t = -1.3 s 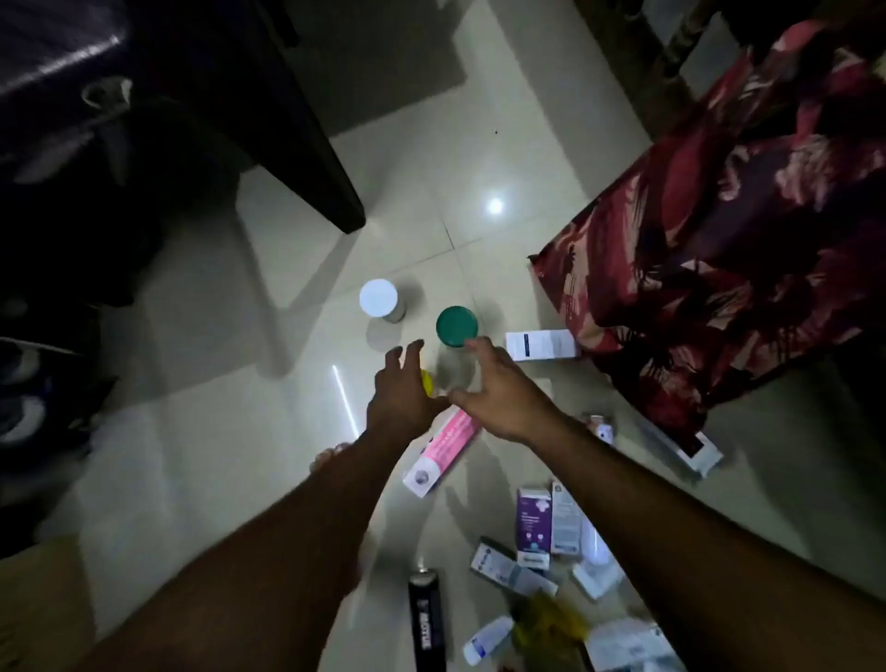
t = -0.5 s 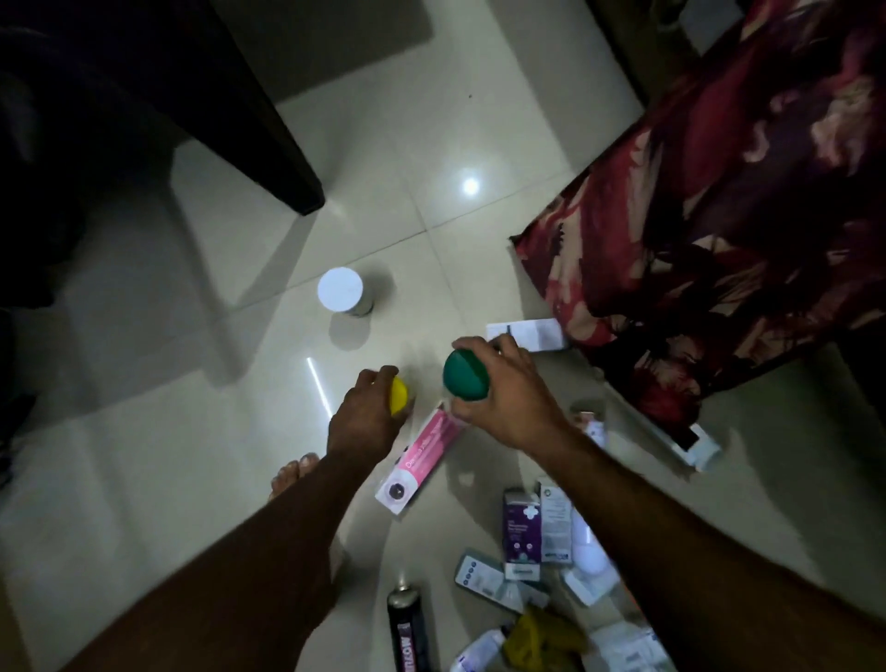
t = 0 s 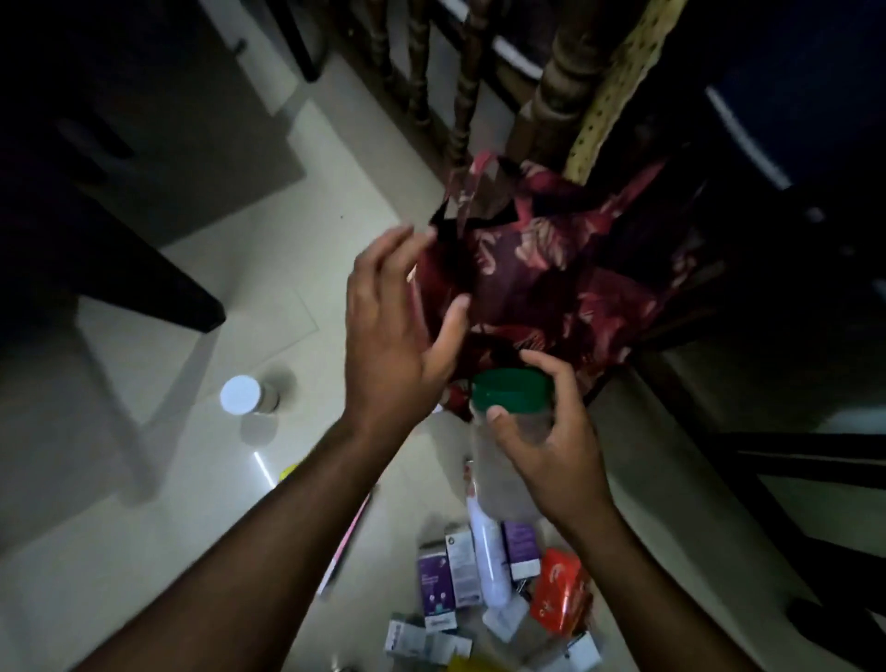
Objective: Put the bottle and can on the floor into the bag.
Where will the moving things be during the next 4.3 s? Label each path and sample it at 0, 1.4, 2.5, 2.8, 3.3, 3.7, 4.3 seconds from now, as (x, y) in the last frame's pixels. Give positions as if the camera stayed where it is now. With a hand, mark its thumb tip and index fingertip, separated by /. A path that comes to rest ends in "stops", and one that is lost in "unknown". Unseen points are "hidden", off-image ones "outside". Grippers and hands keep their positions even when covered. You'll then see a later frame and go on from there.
clear jar with green lid: (509, 436) (604, 258) hidden hidden hidden hidden hidden
clear jar with yellow lid: (288, 472) (288, 472) (288, 472) (288, 472) (314, 471) (277, 430) (493, 350)
red patterned tote bag: (554, 270) (511, 312) (530, 306) (522, 307) (520, 310) (512, 309) (513, 305)
left hand: (457, 294)/(421, 237) (541, 381)/(599, 332) (354, 449)/(355, 425) (325, 486)/(301, 445) (334, 480)/(310, 456) (312, 439)/(237, 395) (410, 344)/(361, 289)
right hand: (493, 415)/(515, 358) (603, 265)/(670, 178) (490, 411)/(493, 393) (474, 419)/(474, 393) (446, 432)/(445, 413) (456, 445)/(465, 431) (475, 448)/(487, 434)

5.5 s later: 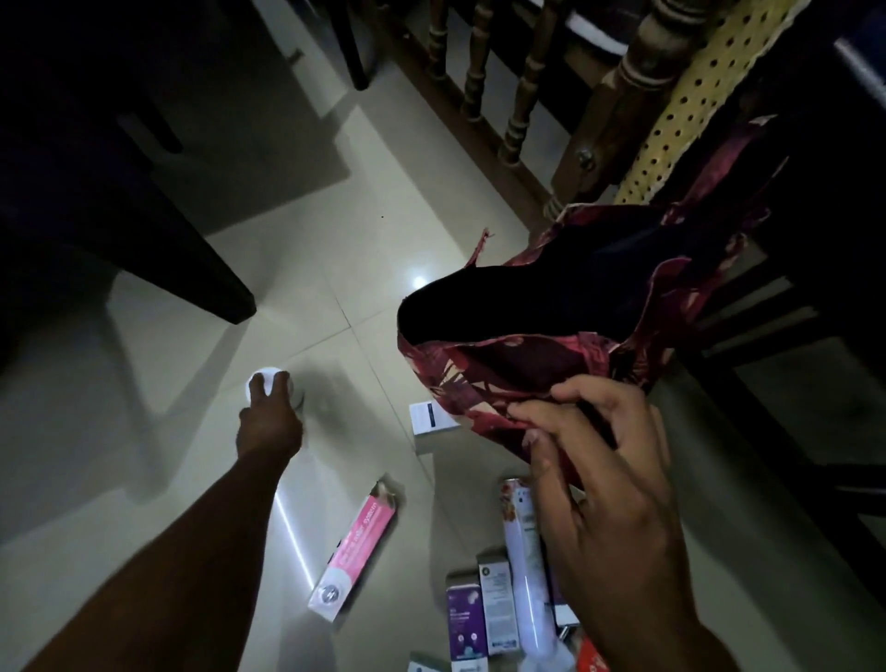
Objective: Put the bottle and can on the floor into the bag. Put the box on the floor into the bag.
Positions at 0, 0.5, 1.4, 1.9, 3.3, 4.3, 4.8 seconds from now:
white jar with white lid: (270, 388) (341, 436) (741, 232) hidden hidden hidden hidden
red patterned tote bag: (574, 312) (576, 317) (613, 301) (593, 313) (562, 377) (613, 298) (579, 290)
red Good Knight box: (591, 657) (591, 657) (591, 657) (591, 657) (631, 639) (855, 534) (824, 443)
left hand: (293, 427)/(287, 382) (358, 458)/(324, 417) (727, 267)/(638, 117) (618, 374)/(666, 214) outside/(614, 645) (730, 329)/(674, 241) (600, 250)/(573, 153)
right hand: (547, 437)/(520, 412) (536, 445)/(527, 420) (671, 418)/(661, 405) (798, 399)/(817, 337) (609, 639)/(668, 611) (876, 569)/(843, 514) (846, 450)/(800, 413)

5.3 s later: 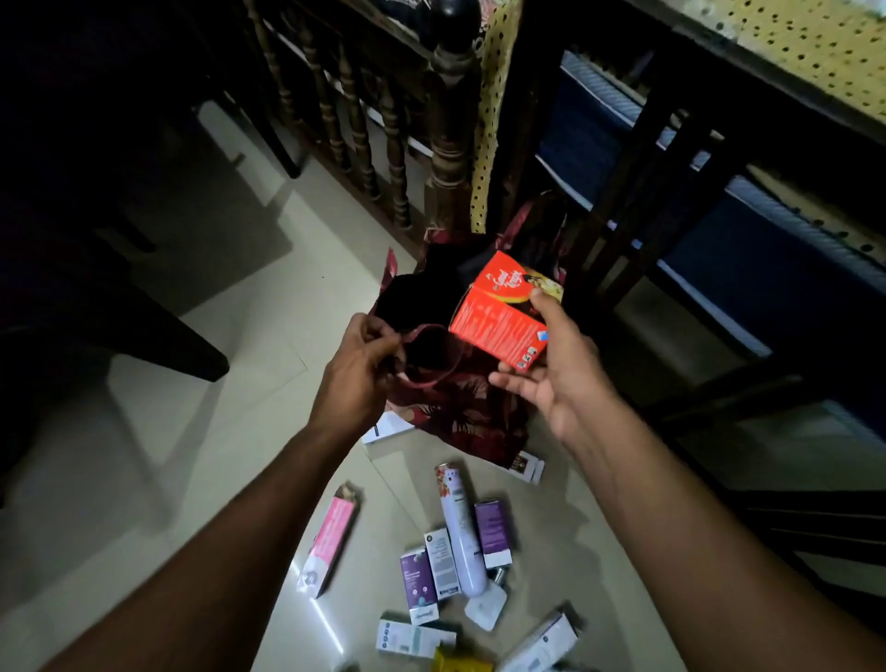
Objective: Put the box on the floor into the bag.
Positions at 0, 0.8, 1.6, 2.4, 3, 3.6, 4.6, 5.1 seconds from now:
red patterned tote bag: (450, 346) (466, 337) (456, 397) (456, 397) (456, 397) (460, 328) (457, 349) (443, 365)
purple and white box: (418, 585) (418, 585) (418, 585) (384, 574) (426, 539) (499, 417) hidden hidden
left hand: (380, 362)/(395, 352) (368, 372)/(399, 334) (449, 586)/(408, 538) (397, 588)/(362, 547) (423, 541)/(421, 510) (426, 295)/(408, 256) (381, 393)/(409, 363) (446, 495)/(442, 467)
right hand: (531, 295)/(514, 321) (498, 350)/(494, 366) (486, 541)/(505, 520) (393, 565)/(429, 533) (422, 516)/(421, 506) (499, 397)/(494, 386) (512, 408)/(525, 397) (519, 499)/(530, 467)

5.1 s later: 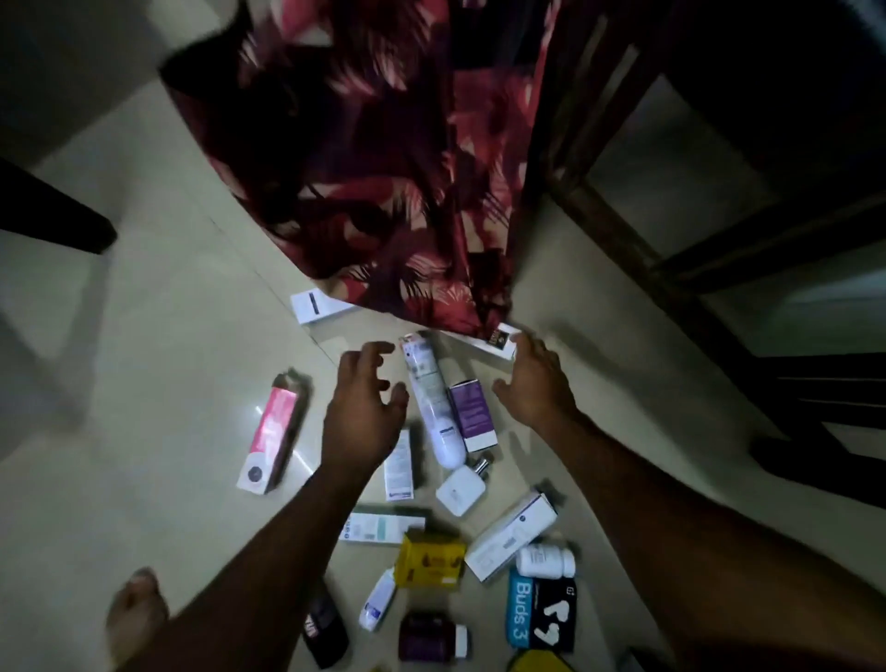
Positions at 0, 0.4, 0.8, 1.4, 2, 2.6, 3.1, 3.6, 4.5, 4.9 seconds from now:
red patterned tote bag: (388, 159) (388, 159) (388, 159) (388, 159) (388, 159) (408, 172) (396, 148) (402, 165) (368, 196) (368, 196)
long white box with green leaf print: (491, 341) (473, 351) (547, 407) (507, 377) (473, 312) (585, 166) (514, 98) hidden hidden hidden
white and blue printed box: (399, 467) (399, 467) (399, 467) (399, 467) (399, 467) (399, 467) (399, 467) (399, 467) (400, 448) (390, 454)
left hand: (399, 381)/(393, 345) (438, 416)/(426, 381) (476, 375)/(444, 355) (429, 343)/(449, 353) (385, 252)/(403, 248) (352, 133)/(371, 70) (293, 227)/(332, 227) (292, 178)/(307, 3) (421, 474)/(377, 424) (410, 471)/(377, 427)
right hand: (496, 380)/(511, 342) (488, 384)/(511, 352) (577, 453)/(583, 412) (597, 372)/(588, 325) (552, 306)/(550, 288) (658, 162)/(655, 170) (567, 12)/(594, 22) (562, 165)/(563, 160) (458, 440)/(476, 398) (467, 427)/(459, 423)

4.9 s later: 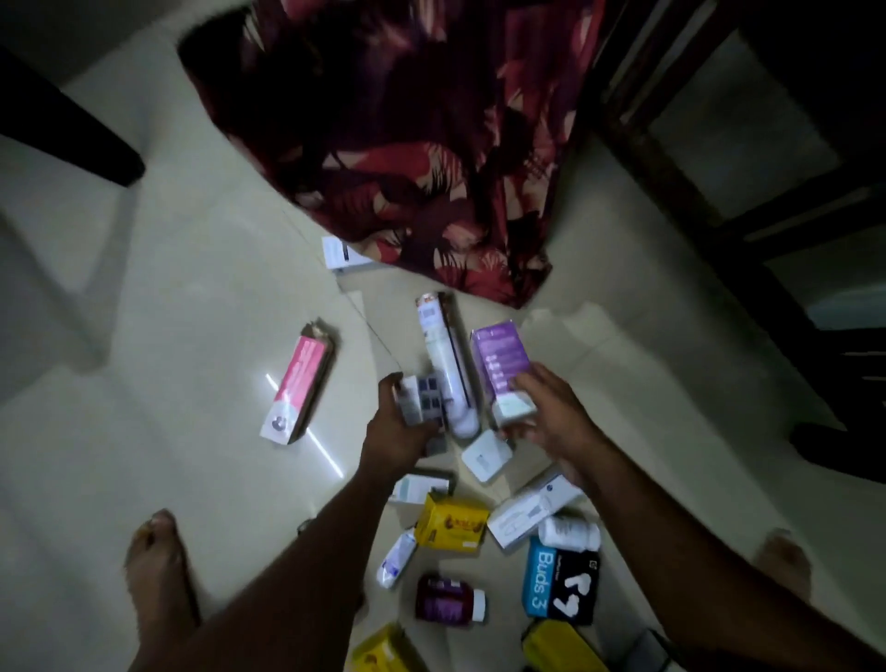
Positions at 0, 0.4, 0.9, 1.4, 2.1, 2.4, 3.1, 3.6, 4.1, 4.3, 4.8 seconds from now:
red patterned tote bag: (408, 139) (408, 139) (408, 139) (408, 139) (408, 139) (408, 139) (440, 115) (467, 120) (462, 144) stops
purple and white box: (504, 370) (539, 238) outside outside hidden hidden (476, 15) hidden hidden hidden hidden
white and blue printed box: (421, 406) (423, 368) (438, 377) (443, 387) (525, 254) (524, 229) (516, 91) (459, 131) stops
white box with black stripe: (345, 254) (345, 254) (345, 254) (345, 254) (345, 254) (345, 254) (345, 254) (345, 254) (345, 254) (345, 254) (328, 235)
left hand: (443, 424)/(409, 377) (410, 370)/(399, 314) (433, 364)/(430, 314) (441, 372)/(433, 319) (540, 230)/(521, 172) (474, 73)/outside (346, 118)/(381, 121) (338, 96)/outside (301, 446)/(277, 378) (298, 448)/(261, 397) (303, 427)/(275, 385)
right hand: (509, 379)/(500, 375) (571, 228)/(534, 248) outside outside (507, 200)/(558, 138) (511, 148)/(531, 109) outside (632, 104)/(606, 100) (417, 451)/(424, 434) (344, 415)/(362, 384) (344, 283)/(327, 232)

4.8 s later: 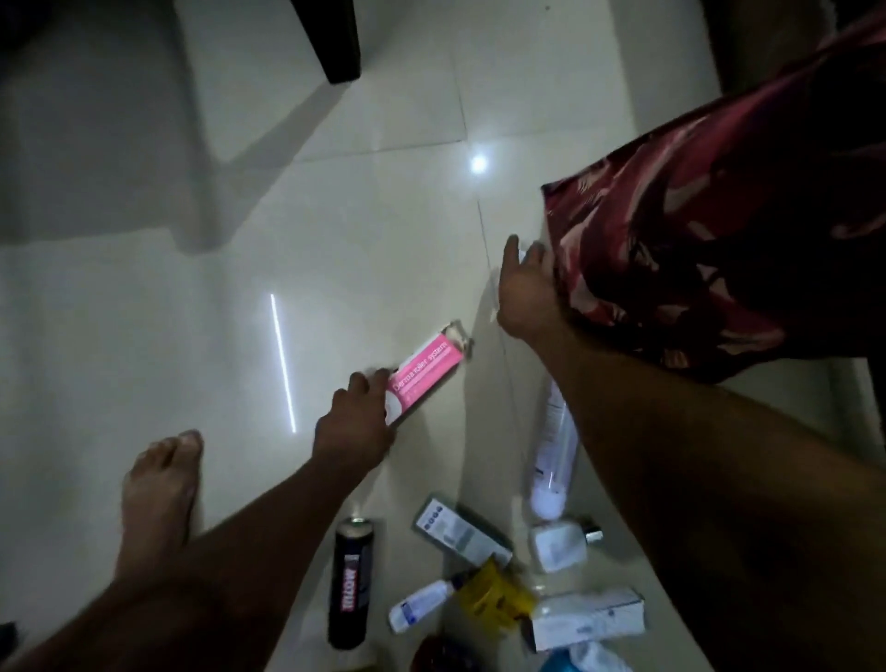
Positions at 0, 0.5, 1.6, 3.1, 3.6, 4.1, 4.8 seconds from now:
red patterned tote bag: (720, 236) (720, 236) (720, 236) (701, 290) (705, 272) (796, 251) (716, 343)
white box with black stripe: (527, 254) (465, 353) hidden hidden hidden hidden hidden
pink and white derma roller box: (419, 373) (364, 359) outside outside outside outside hidden
left hand: (396, 431)/(385, 371) (369, 409)/(343, 370) outside outside (797, 448)/outside (862, 441)/outside outside/(468, 634)
right hand: (515, 308)/(524, 248) (450, 411)/(440, 414) outside outside outside outside outside

